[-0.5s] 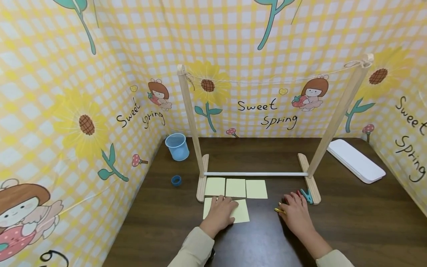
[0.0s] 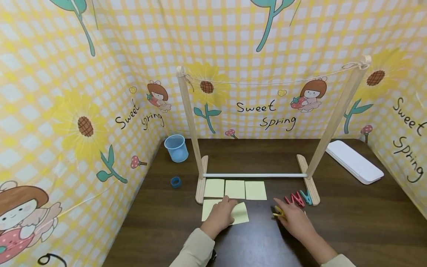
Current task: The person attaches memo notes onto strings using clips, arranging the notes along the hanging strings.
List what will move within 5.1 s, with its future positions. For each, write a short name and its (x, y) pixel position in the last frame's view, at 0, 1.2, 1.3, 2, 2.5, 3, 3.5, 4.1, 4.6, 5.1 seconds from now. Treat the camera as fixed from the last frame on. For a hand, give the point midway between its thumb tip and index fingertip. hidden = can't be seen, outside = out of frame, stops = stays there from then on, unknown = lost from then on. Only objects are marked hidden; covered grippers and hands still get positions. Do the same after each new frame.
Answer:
yellow memo note: (239, 213) (253, 216) (254, 217) (251, 207) (253, 181) (264, 140) (273, 113) (274, 103) stops
yellow clip: (278, 213) (271, 221) (271, 223) (269, 217) (275, 185) (287, 107) (282, 74) (279, 80) stops
left hand: (228, 210) (243, 220) (244, 219) (241, 209) (241, 177) (251, 142) (261, 115) (262, 103) (261, 103) (245, 116)
right hand: (268, 208) (260, 217) (259, 218) (259, 215) (264, 182) (276, 103) (272, 67) (267, 72) (268, 74) (291, 88)

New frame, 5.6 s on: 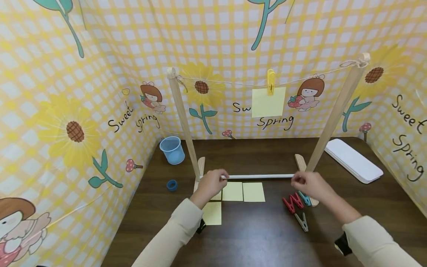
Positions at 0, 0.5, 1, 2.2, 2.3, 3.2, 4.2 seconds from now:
yellow memo note: (212, 214) (214, 214) (215, 213) (216, 209) (220, 205) (232, 121) (238, 103)
gray clip: (302, 221) (302, 221) (303, 225) (297, 202) (297, 201) (256, 94) (245, 82)
left hand: (220, 178) (205, 208) (206, 210) (204, 208) (207, 203) (222, 123) (227, 104)
right hand: (283, 181) (287, 209) (288, 217) (283, 196) (281, 190) (246, 87) (233, 72)

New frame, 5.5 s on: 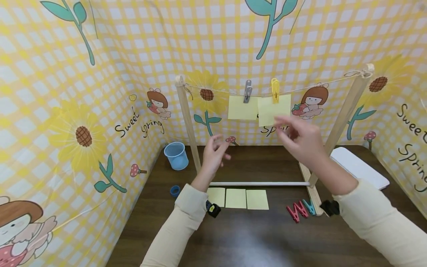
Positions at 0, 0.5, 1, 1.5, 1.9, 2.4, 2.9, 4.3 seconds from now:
yellow memo note: (216, 197) (216, 197) (219, 198) (220, 200) (218, 196) (216, 189) (217, 163) (212, 118)
teal clip: (310, 208) (310, 208) (310, 200) (309, 201) (312, 200) (312, 201) (285, 170) (220, 89)
left hand: (219, 139) (202, 193) (204, 192) (205, 199) (205, 197) (202, 189) (206, 166) (199, 121)
right hand: (268, 125) (297, 187) (297, 197) (298, 202) (303, 201) (297, 191) (268, 162) (208, 80)

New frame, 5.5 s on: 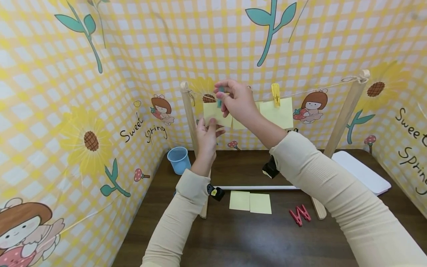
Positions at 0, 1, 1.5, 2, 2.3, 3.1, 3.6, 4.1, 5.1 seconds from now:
yellow memo note: (240, 200) (240, 200) (240, 200) (241, 201) (235, 203) (232, 201) (235, 201) (236, 203) (283, 162)
red clip: (304, 214) (304, 214) (304, 214) (304, 212) (302, 209) (301, 206) (302, 205) (309, 202) (319, 142)
left hand: (208, 116) (212, 145) (227, 188) (228, 196) (227, 195) (224, 200) (226, 202) (224, 194) (269, 162)
right hand: (208, 91) (250, 116) (287, 192) (293, 205) (291, 204) (290, 205) (290, 205) (295, 202) (306, 139)

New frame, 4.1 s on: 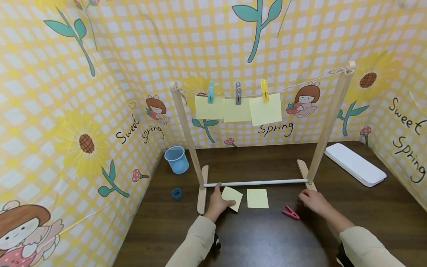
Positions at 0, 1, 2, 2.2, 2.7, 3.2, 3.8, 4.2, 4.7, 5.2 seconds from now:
yellow memo note: (232, 199) (275, 156) (294, 117) (295, 115) (295, 111) (294, 110) (294, 107) stops
red clip: (304, 196) (310, 136) (298, 79) (297, 86) (295, 90) (295, 91) (293, 87) stops
left hand: (221, 191) (262, 158) (281, 124) (281, 122) (280, 115) (280, 114) (282, 122) (262, 158) (239, 191) (243, 195)
right hand: (291, 196) (296, 133) (285, 71) (283, 77) (280, 83) (280, 83) (284, 76) (314, 93) (291, 175) (275, 206)

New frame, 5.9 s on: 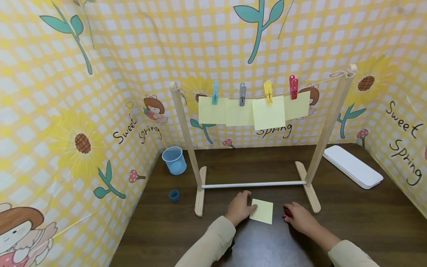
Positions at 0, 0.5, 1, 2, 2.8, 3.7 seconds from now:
yellow memo note: (262, 211) (263, 212) (262, 204) (299, 155) (319, 116) (326, 103)
red clip: (288, 212) (288, 213) (292, 213) (330, 135) (335, 69) (330, 78)
left hand: (245, 199) (250, 208) (250, 199) (287, 160) (306, 126) (312, 110)
right hand: (276, 212) (276, 212) (279, 212) (319, 132) (323, 60) (314, 72)

